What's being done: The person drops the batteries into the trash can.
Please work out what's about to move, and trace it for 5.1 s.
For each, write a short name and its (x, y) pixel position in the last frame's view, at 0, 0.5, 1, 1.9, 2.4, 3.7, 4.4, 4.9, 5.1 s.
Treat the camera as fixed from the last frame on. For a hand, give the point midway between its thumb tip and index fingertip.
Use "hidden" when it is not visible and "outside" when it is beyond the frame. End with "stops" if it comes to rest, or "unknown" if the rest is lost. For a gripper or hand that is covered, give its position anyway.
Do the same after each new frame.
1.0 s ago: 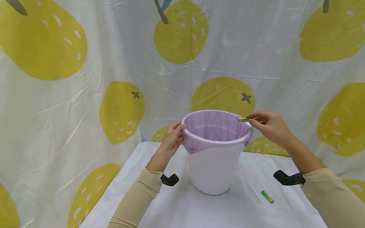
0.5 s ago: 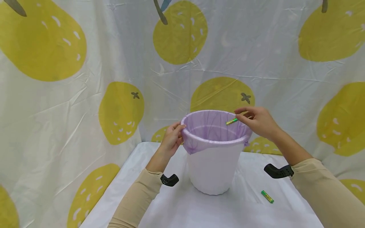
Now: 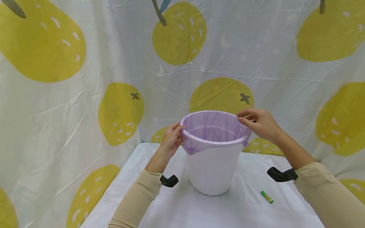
green and yellow battery: (267, 197) (267, 197) (267, 197) (267, 197) (267, 197) (264, 193) (265, 191) (262, 185) (262, 181)
right hand: (242, 119) (247, 123) (254, 127) (264, 149) (266, 166) (268, 193) (267, 193) (265, 186) (266, 182)

